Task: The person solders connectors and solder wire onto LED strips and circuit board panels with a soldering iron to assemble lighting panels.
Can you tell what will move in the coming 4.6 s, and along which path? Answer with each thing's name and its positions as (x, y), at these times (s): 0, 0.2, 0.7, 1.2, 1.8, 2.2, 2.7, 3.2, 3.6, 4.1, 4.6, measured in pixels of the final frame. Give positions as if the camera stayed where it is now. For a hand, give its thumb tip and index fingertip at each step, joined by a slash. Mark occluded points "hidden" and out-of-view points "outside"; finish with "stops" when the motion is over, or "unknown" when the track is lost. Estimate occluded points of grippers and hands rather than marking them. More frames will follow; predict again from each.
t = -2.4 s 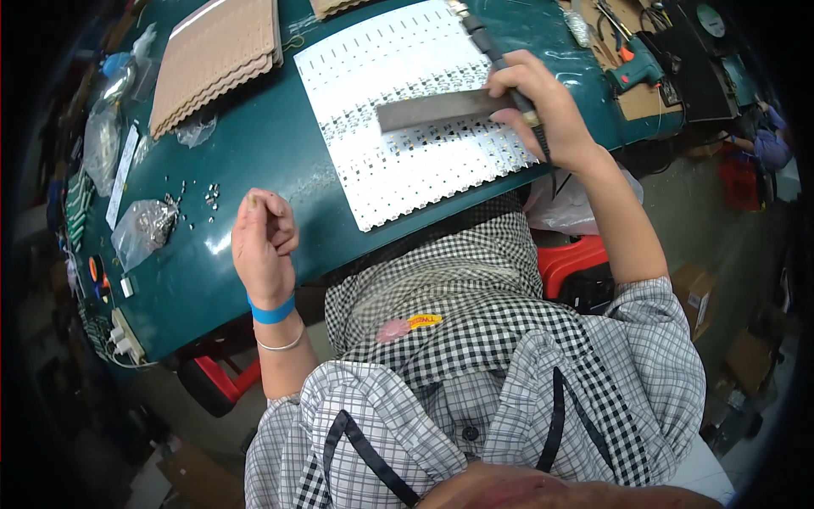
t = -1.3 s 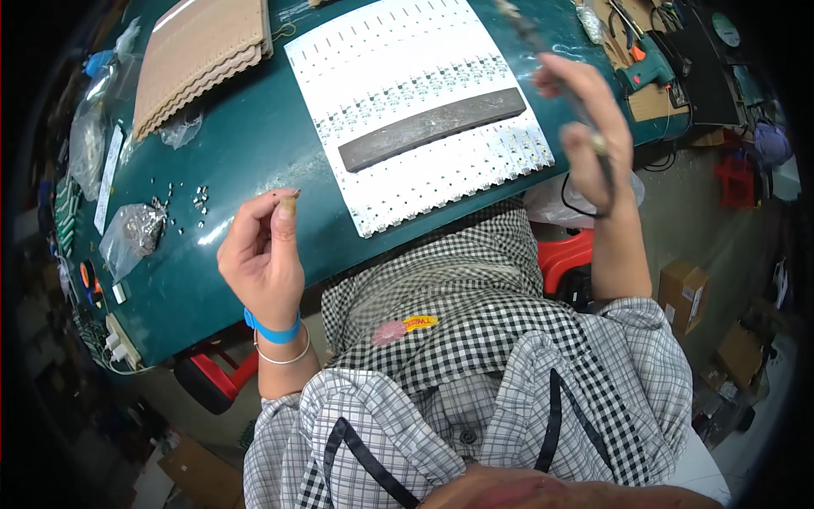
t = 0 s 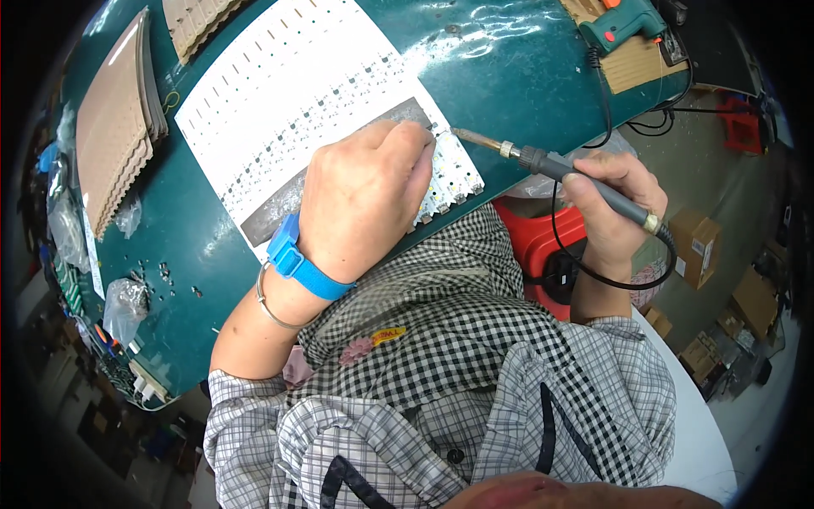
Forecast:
gray soldering iron: (557, 167) (554, 166) (556, 165) (553, 169) (546, 176) (570, 179) (538, 178) (532, 181) (561, 176) (519, 179) (511, 188)
thin solder wire: (438, 136) (438, 136) (439, 136) (439, 134) (425, 151) (415, 163) (424, 147) (426, 144) (404, 161) (406, 158) (411, 156)
left hand: (427, 153)/(420, 151) (426, 155)/(419, 152) (424, 157)/(414, 156) (425, 160)/(418, 158) (427, 164)/(424, 163) (386, 186)/(389, 178) (401, 177)/(406, 165) (405, 181)/(413, 162) (392, 177)/(380, 172) (388, 177)/(389, 169) (385, 189)/(386, 179)
right hand: (561, 176)/(578, 164) (559, 172)/(575, 162) (558, 176)/(576, 161) (556, 188)/(574, 164) (543, 199)/(567, 177) (583, 191)/(602, 184) (541, 183)/(562, 177) (535, 191)/(560, 184) (576, 184)/(592, 177) (526, 186)/(547, 179) (517, 203)/(543, 188)

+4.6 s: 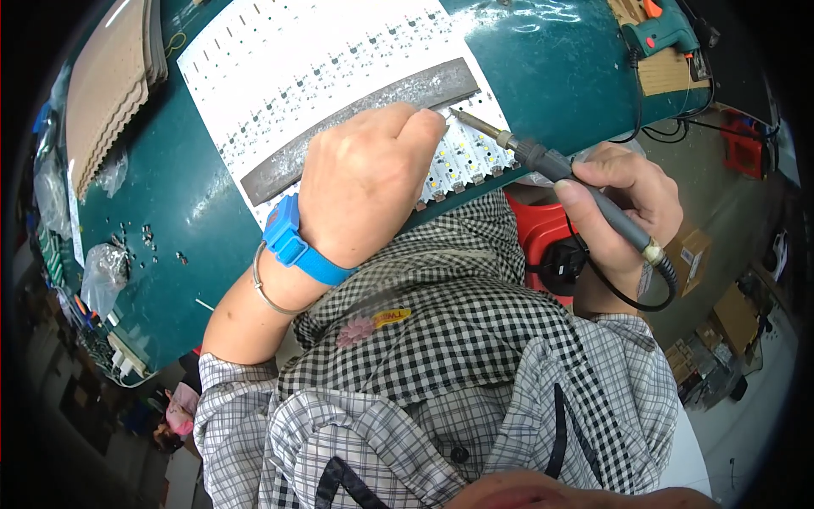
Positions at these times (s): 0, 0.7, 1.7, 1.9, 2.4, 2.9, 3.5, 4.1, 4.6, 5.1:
gray soldering iron: (553, 165) (548, 164) (554, 169) (568, 171) (525, 167) (516, 181) (514, 177) (500, 191) (650, 122) outside
thin solder wire: (449, 118) (429, 128) (423, 136) (391, 145) (407, 135) (413, 134) (381, 148) (399, 143) (347, 163) (221, 136)
left hand: (415, 150)/(420, 139) (411, 148)/(407, 138) (401, 154)/(396, 152) (376, 161)/(370, 156) (390, 155)/(383, 150) (394, 155)/(390, 146) (367, 169)/(358, 162) (386, 162)/(382, 155) (329, 171)/(324, 168) (213, 161)/(216, 158)
right hand: (558, 180)/(585, 170) (554, 173)/(576, 167) (555, 185)/(583, 175) (585, 186)/(604, 178) (531, 179)/(554, 173) (510, 200)/(545, 184) (521, 192)/(547, 183) (496, 206)/(527, 194) (675, 140)/(677, 139) unknown

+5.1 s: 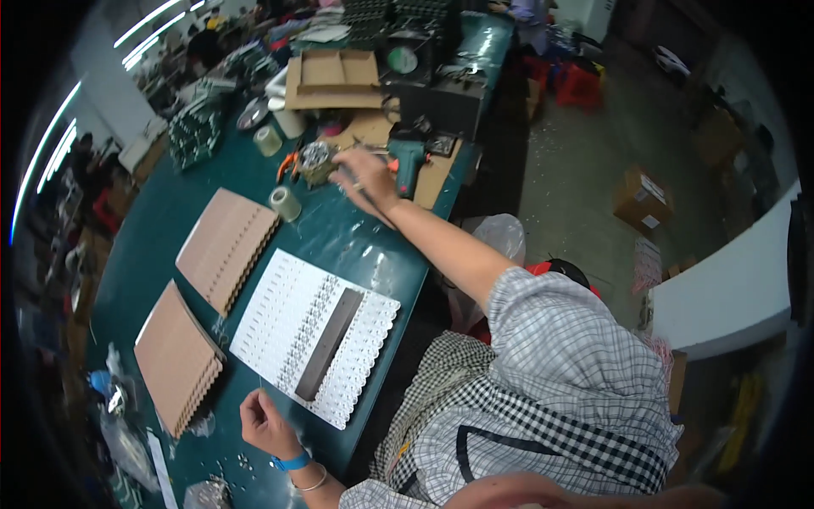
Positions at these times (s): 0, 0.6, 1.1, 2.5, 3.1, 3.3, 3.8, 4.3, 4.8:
gray soldering iron: (360, 188) (399, 231) (403, 195) (393, 202) (387, 199) stops
thin solder wire: (261, 382) (278, 380) (293, 378) (267, 375) (260, 375) (265, 375) (264, 376) (273, 375) (277, 378)
left hand: (262, 392)/(262, 391) (281, 398)/(281, 398) (294, 387)/(293, 385) (265, 383)/(264, 383) (260, 381)/(260, 381) (265, 383)/(266, 383) (265, 383)/(264, 383) (272, 383)/(272, 383) (276, 386)/(277, 386)
right hand: (334, 176)/(340, 160) (391, 228)/(383, 216) (400, 212)/(393, 200) (392, 224)/(389, 214) (386, 225)/(384, 213) (387, 228)/(386, 216) (384, 223)/(382, 211) stops

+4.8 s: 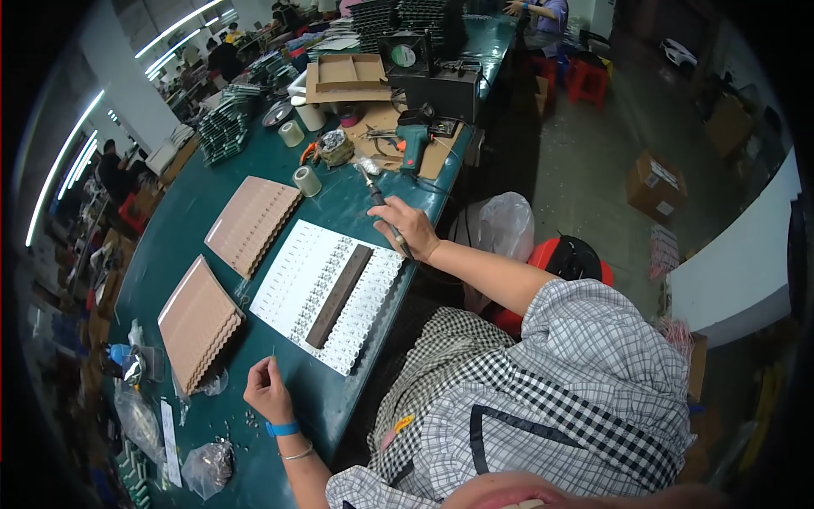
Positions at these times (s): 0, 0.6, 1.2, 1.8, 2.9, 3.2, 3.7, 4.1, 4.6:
gray soldering iron: (379, 202) (379, 201) (378, 204) (382, 203) (417, 240) (417, 256) (410, 268) (395, 282) (392, 284)
thin solder wire: (273, 352) (271, 351) (275, 351) (271, 353) (305, 361) (348, 321) (345, 315) stops
left hand: (271, 359)/(272, 360) (269, 358)/(270, 359) (273, 358)/(275, 359) (268, 360)/(270, 360) (295, 366)/(295, 373) (345, 331)/(341, 331) (342, 329)/(337, 326) (343, 327)/(338, 325) (349, 326)/(343, 323)
right hand: (378, 225)/(375, 213) (379, 224)/(376, 214) (380, 228)/(376, 217) (386, 225)/(378, 211) (432, 242)/(421, 227) (429, 254)/(429, 245) (424, 272)/(417, 251) (402, 284)/(402, 269) (400, 287)/(397, 270)

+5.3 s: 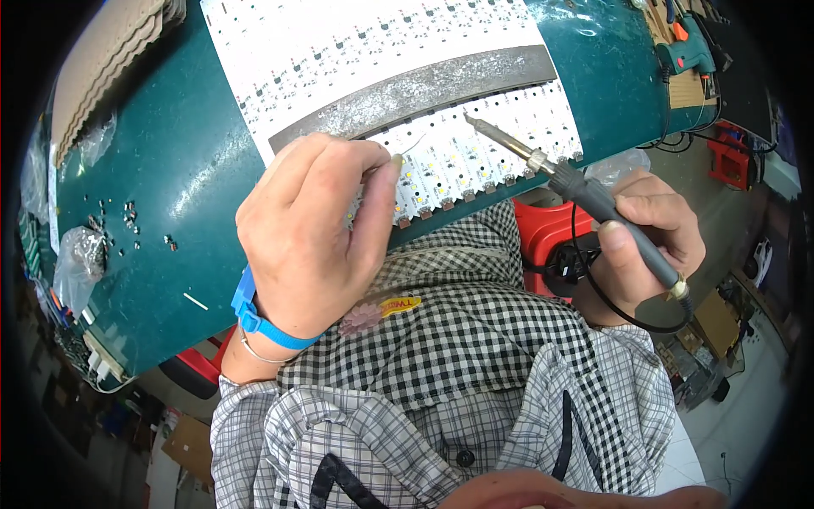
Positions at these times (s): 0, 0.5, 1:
gray soldering iron: (580, 191) (541, 186) (535, 189)
right hand: (598, 227)/(624, 200) (547, 214)/(576, 190) (541, 219)/(572, 198)

